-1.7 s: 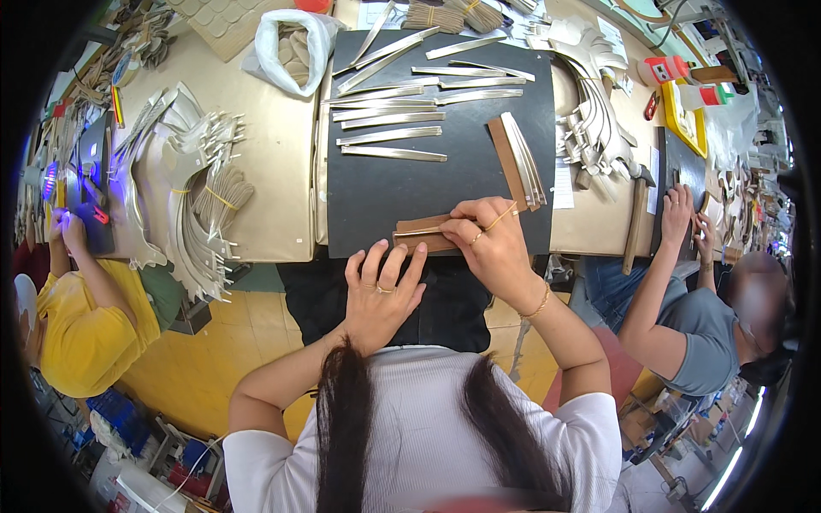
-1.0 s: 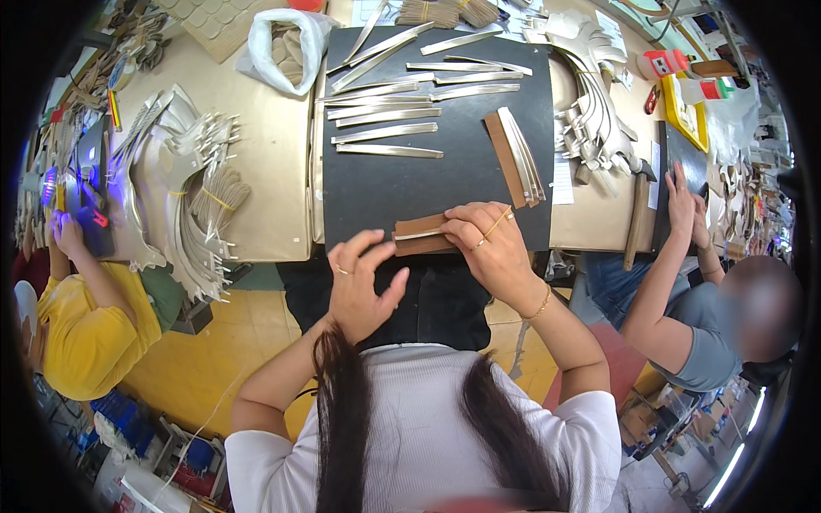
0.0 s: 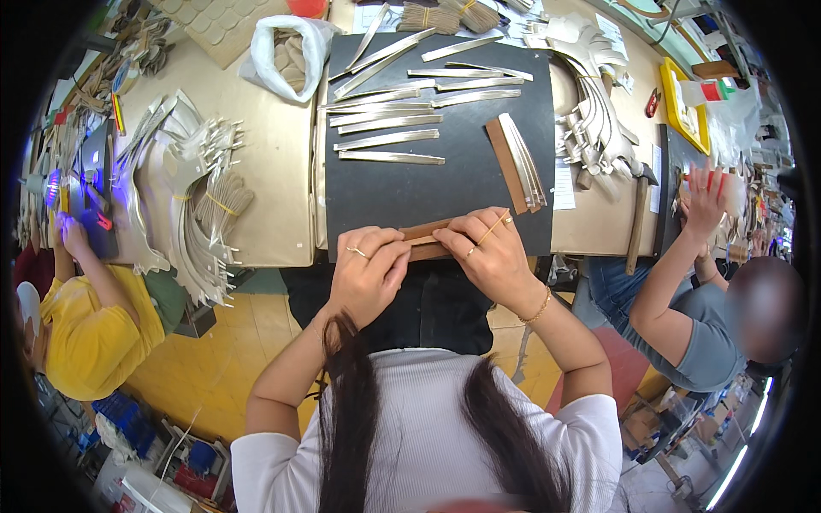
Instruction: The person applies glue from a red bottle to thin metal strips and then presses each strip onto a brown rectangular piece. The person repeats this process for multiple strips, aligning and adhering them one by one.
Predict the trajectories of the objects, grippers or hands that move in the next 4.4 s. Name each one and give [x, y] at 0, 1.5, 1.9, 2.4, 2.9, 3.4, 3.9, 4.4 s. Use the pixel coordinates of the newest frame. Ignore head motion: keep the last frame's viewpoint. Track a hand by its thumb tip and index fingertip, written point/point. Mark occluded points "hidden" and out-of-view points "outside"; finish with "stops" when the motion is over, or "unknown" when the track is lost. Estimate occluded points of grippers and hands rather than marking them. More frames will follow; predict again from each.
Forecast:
thin silver strip: [421, 240] [516, 152] stops
thin silver strip: [391, 156] [379, 180] [434, 155] [450, 160] [460, 184] [438, 218] stops
brown rectangular piece: [426, 249] [518, 170] stops
left hand: [404, 255]/[406, 243] [397, 259]/[404, 239] [391, 254]/[400, 236] [389, 254]/[400, 234] [393, 263]/[400, 237] [397, 269]/[399, 238] stops
right hand: [454, 250]/[441, 231] [397, 183]/[403, 179] [440, 150]/[443, 154] [455, 152]/[465, 156] [467, 174]/[466, 163] [444, 219]/[453, 215] [442, 223]/[451, 221] [466, 222]/[469, 220]

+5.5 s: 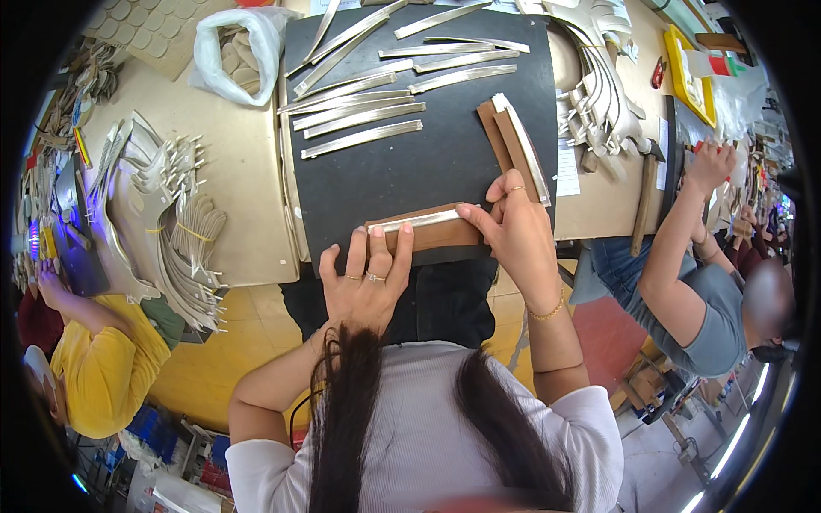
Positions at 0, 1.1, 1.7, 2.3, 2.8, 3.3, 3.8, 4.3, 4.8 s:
thin silver strip: [421, 221] [407, 222] [537, 156] [518, 138] [518, 138] hidden hidden hidden hidden
thin silver strip: [362, 137] [362, 137] [362, 137] [362, 137] [338, 139] [390, 180] [422, 217] [416, 217] [416, 210]
brown rectangular piece: [426, 231] [410, 226] [523, 155] [506, 141] [506, 141] hidden hidden hidden hidden
left hand: [396, 266]/[407, 229] [396, 275]/[391, 240] [389, 269]/[383, 232] [394, 273]/[385, 235] [401, 267]/[394, 230] [398, 269]/[390, 232] stops
right hand: [462, 205]/[490, 203] [434, 221]/[424, 203] [536, 173]/[545, 155] [524, 144]/[548, 119] [355, 141]/[358, 133] [407, 170]/[420, 148] [444, 218]/[462, 215] [436, 217]/[451, 217] [459, 205]/[461, 204]

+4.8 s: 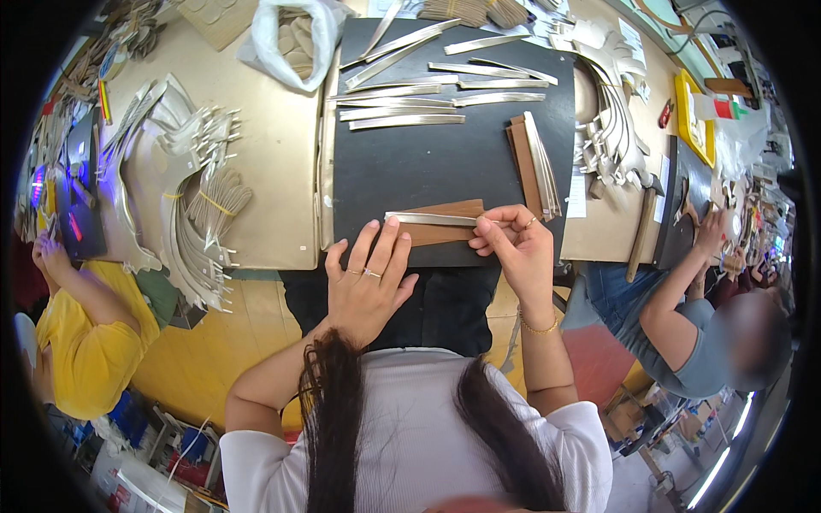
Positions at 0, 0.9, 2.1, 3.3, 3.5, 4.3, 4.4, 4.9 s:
thin silver strip: [439, 219] [433, 220] [399, 225] hidden hidden [546, 161] stops
thin silver strip: [499, 97] [499, 97] [499, 97] [464, 103] [465, 98] [460, 204] [446, 213] [424, 218]
brown rectangular piece: [436, 231] [443, 233] [403, 237] hidden hidden [536, 169] stops
left hand: [405, 276]/[405, 235] [408, 268]/[433, 225] [398, 280]/[397, 248] [405, 270]/[391, 224] [405, 269]/[391, 224] [397, 271]/[387, 229] stops
right hand: [479, 220]/[479, 219] [480, 216]/[499, 216] [416, 229]/[415, 220] [480, 113]/[477, 107] [489, 103]/[487, 96] [489, 210]/[493, 200] [472, 219]/[475, 210] [454, 220]/[452, 213]

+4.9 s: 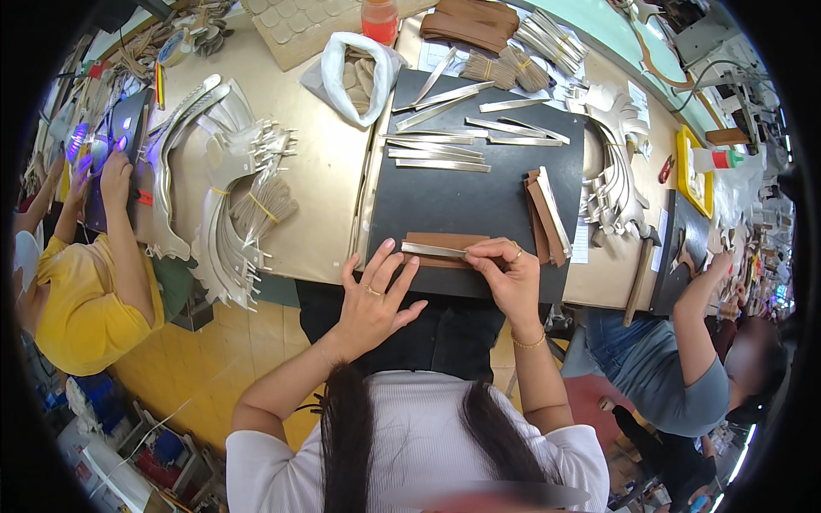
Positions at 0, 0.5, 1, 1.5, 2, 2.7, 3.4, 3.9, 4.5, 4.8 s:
thin silver strip: [446, 253] [447, 250] [452, 249] [449, 248] [446, 248] [431, 247] [425, 254] [554, 206] hidden hidden
thin silver strip: [525, 141] [525, 141] [525, 141] [525, 141] [525, 141] [525, 141] [525, 141] [525, 141] [494, 138] [475, 178]
brown rectangular piece: [443, 259] [443, 259] [443, 259] [452, 258] [463, 259] [429, 257] [423, 261] [544, 210] hidden hidden
left hand: [418, 304]/[416, 262] [418, 304]/[416, 262] [413, 299]/[418, 259] [412, 298]/[428, 249] [427, 296]/[458, 249] [410, 310]/[414, 268] [404, 302]/[413, 279] [405, 305]/[414, 263] stops
right hand: [472, 257]/[471, 250] [473, 254]/[470, 249] [485, 248]/[485, 246] [485, 245]/[488, 249] [485, 248]/[498, 242] [444, 257]/[440, 236] [449, 267]/[442, 252] [547, 226]/[557, 211] [507, 147]/[508, 143] [549, 185]/[559, 171]

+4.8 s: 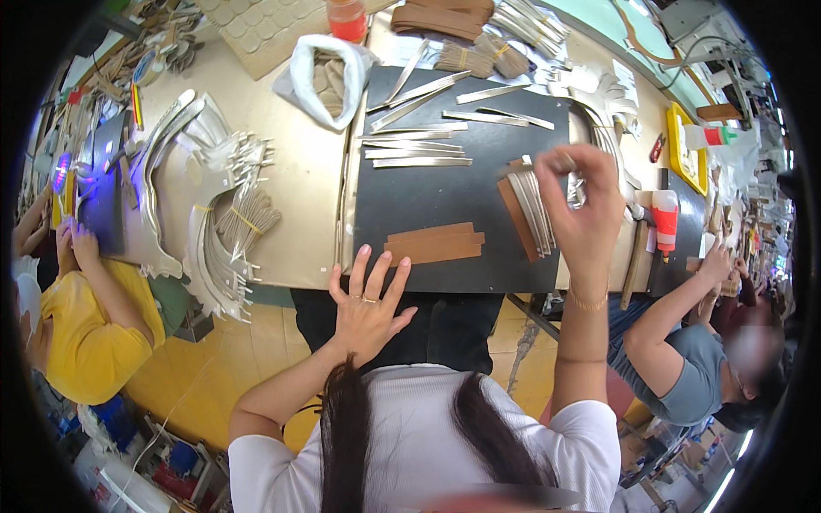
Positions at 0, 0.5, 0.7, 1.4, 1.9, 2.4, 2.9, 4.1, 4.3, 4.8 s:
thin silver strip: [458, 172] [428, 246] [427, 246] [429, 245] [429, 244] [425, 245] [417, 240] [414, 248] [410, 272] [537, 196]
brown rectangular piece: [434, 242] [434, 242] [434, 242] [434, 242] [430, 251] [437, 252] [416, 249] [412, 253] [409, 275] hidden
left hand: [409, 310]/[406, 262] [408, 310]/[402, 263] [408, 311]/[402, 264] [404, 311]/[403, 261] [412, 301]/[411, 248] [414, 294]/[429, 245] [406, 271]/[399, 238] [387, 236]/[398, 235] [387, 234]/[397, 234] [412, 281]/[405, 242]
right hand: [532, 176]/[542, 162] [458, 247]/[459, 242] [457, 246]/[457, 241] [462, 244]/[466, 238] [470, 235]/[476, 231] [470, 235]/[480, 228] [437, 250]/[439, 232] [434, 254]/[432, 244] [437, 267]/[442, 264] [537, 200]/[545, 184]

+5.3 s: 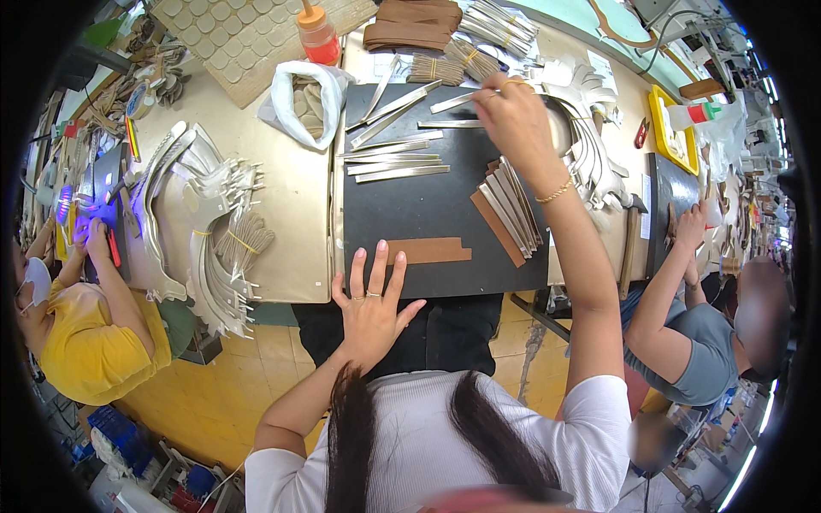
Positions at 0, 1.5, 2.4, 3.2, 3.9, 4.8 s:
thin silver strip: [493, 113] [423, 266] [414, 254] [423, 254] [416, 254] [423, 251]
brown rectangular piece: [425, 249] [425, 249] [425, 249] [422, 260] [419, 259] [421, 267]
left hand: [418, 303]/[401, 255] [406, 311]/[394, 272] [406, 309]/[396, 267] [408, 302]/[402, 253] [413, 301]/[433, 256] [412, 311]/[410, 263]
right hand: [481, 102]/[479, 94] [439, 268]/[443, 263] [426, 259]/[434, 253] [464, 257]/[470, 253] [460, 254]/[467, 251] [437, 259]/[441, 246]

